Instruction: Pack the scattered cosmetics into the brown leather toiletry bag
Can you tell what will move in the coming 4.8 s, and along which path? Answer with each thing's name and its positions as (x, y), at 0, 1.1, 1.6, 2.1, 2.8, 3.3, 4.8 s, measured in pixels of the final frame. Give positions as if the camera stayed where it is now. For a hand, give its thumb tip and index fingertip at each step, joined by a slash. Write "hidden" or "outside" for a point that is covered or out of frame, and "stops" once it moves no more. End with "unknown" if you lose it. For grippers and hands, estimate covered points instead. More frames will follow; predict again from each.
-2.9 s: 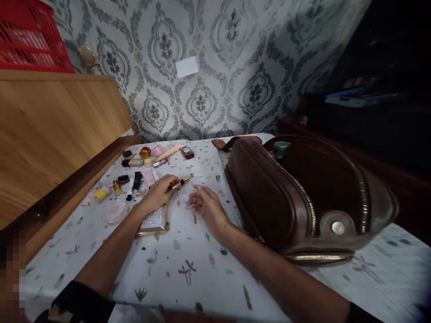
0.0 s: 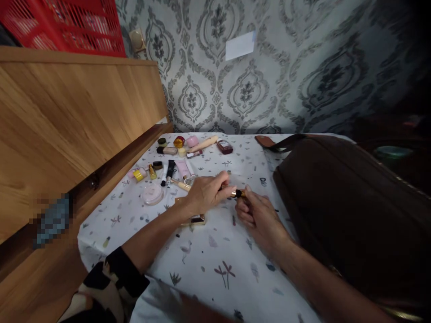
gold and dark brown cosmetic tube: (235, 193) (231, 188) (229, 187) (234, 188) (233, 187) (230, 186) outside
left hand: (233, 184)/(225, 188) (227, 174)/(215, 188) (226, 173)/(217, 187) (231, 187)/(231, 181) (231, 185)/(228, 183) (231, 186)/(226, 181) outside
right hand: (242, 184)/(244, 203) (244, 186)/(243, 191) (240, 190)/(241, 184) (251, 181)/(245, 195) (245, 183)/(243, 193) (247, 185)/(245, 191) outside

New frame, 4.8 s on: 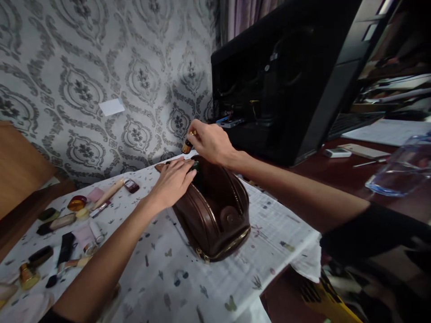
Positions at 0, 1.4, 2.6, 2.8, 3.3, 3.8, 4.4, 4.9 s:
shiny gold cosmetic bottle: (28, 276) (28, 276) hidden hidden hidden (61, 253) hidden hidden
square glittery gold compact: (93, 297) (93, 297) (93, 297) (93, 297) (83, 298) (86, 278) (67, 236) (49, 242)
slim wooden-handled makeup brush: (74, 264) (74, 264) (74, 264) (74, 264) (74, 264) (98, 253) (102, 245) (104, 245)
pale pink squeeze tube: (85, 238) (85, 238) (85, 238) (85, 238) (85, 238) (91, 229) (90, 222) (90, 222)
black cosmetic tube: (65, 249) (65, 249) (65, 249) (65, 249) (65, 249) (65, 249) (65, 249) (60, 230)
left hand: (194, 170)/(197, 163) (194, 170)/(197, 174) (59, 245)/(65, 233) (36, 263)/(36, 260) (43, 269)/(53, 256) (69, 255)/(80, 239) (72, 251)/(85, 236) (57, 252)/(74, 237)
right hand: (191, 135)/(190, 134) (194, 148)/(188, 149) (119, 263)/(114, 266) (121, 261)/(116, 263) (102, 314)/(78, 300) (121, 255)/(115, 247) (121, 271)/(116, 255) (120, 269)/(116, 274)

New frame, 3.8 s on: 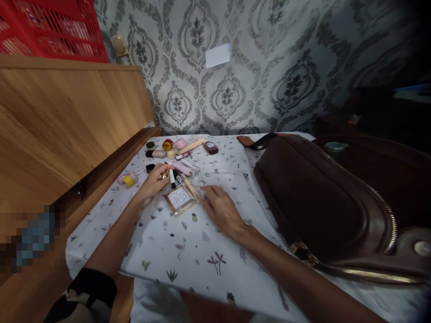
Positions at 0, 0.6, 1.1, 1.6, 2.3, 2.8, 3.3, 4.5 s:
shiny gold cosmetic bottle: (165, 174) hidden hidden hidden (213, 192) (210, 191) (205, 194) (202, 193)
square glittery gold compact: (181, 199) (169, 165) (160, 162) (152, 160) stops
slim wooden-handled makeup brush: (191, 188) (193, 184) (193, 184) (194, 168) (189, 169) stops
black cosmetic tube: (161, 173) (161, 173) (165, 159) stops
left hand: (168, 178)/(175, 171) (168, 177)/(175, 171) (161, 172)/(170, 168) (194, 169)/(191, 167) (216, 201)/(210, 190) (211, 196)/(204, 196) (204, 200)/(201, 198) (169, 170)/(164, 169)
right hand: (204, 199)/(198, 190) (201, 210)/(198, 196) (203, 208)/(198, 210) (204, 208)/(199, 207) (221, 193)/(214, 183) (218, 193)/(212, 191) (214, 197)/(208, 197) (214, 197)/(208, 197)

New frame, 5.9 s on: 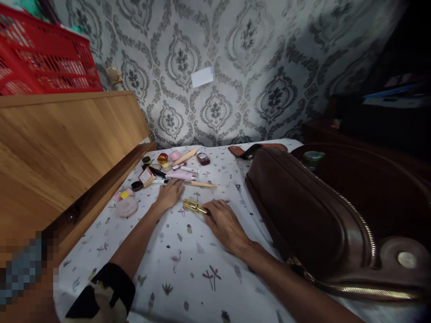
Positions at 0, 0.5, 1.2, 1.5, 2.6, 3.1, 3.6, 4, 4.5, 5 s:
left hand: (181, 186)/(182, 183) (157, 186)/(158, 186) (158, 183)/(155, 184) (160, 183)/(155, 182) (168, 193)/(170, 189) (180, 190)/(181, 185) (162, 186)/(157, 184) (162, 185)/(158, 181) (187, 191)/(188, 185) (197, 185)/(194, 179)
right hand: (206, 214)/(201, 213) (206, 214)/(200, 213) (206, 215)/(200, 213) (206, 215)/(200, 214) (206, 224)/(197, 215) (207, 225)/(196, 215) stops

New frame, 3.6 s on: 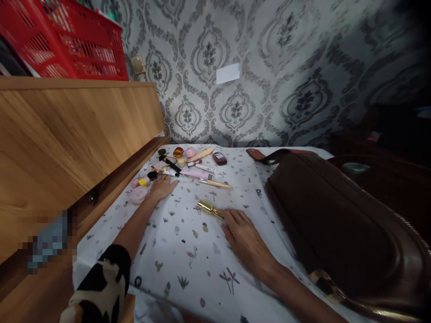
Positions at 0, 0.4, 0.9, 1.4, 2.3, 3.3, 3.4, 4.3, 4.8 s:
shiny gold cosmetic bottle: (210, 210) (210, 210) (210, 210) (210, 210) (210, 210) (213, 210) (215, 212) (224, 212) (215, 206)
left hand: (176, 180)/(171, 177) (177, 179)/(172, 175) (203, 188)/(203, 183) (213, 184)/(210, 177) (178, 215)/(180, 202) (210, 195)/(213, 198) (211, 204)/(214, 207) (219, 209)/(214, 213) (209, 197)/(208, 207)
right hand: (226, 224)/(214, 214) (225, 224)/(215, 215) (226, 225)/(215, 214) (227, 225)/(215, 212) (226, 226)/(216, 214) (223, 215)/(219, 215) (224, 215)/(220, 215) (228, 202)/(232, 213) (226, 205)/(224, 200)

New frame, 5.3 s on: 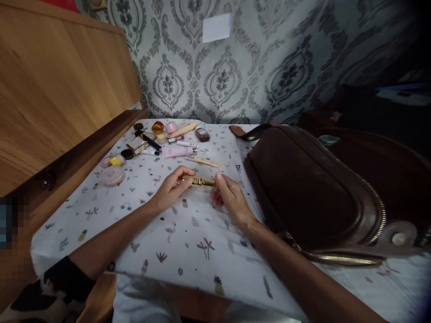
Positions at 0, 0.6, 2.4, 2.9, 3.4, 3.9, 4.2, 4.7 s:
shiny gold cosmetic bottle: (201, 182) (199, 184) (339, 103) (307, 119) (283, 131) hidden hidden hidden
left hand: (194, 178)/(193, 177) (196, 182)/(195, 181) (392, 98)/(361, 88) (337, 129)/(317, 123) (304, 131)/(293, 131) (294, 134)/(286, 139) (338, 138)/(317, 144) (352, 135)/(316, 140)
right hand: (213, 173)/(211, 188) (211, 179)/(211, 185) (215, 182)/(212, 184) (208, 177)/(207, 183) (215, 181)/(208, 187) stops

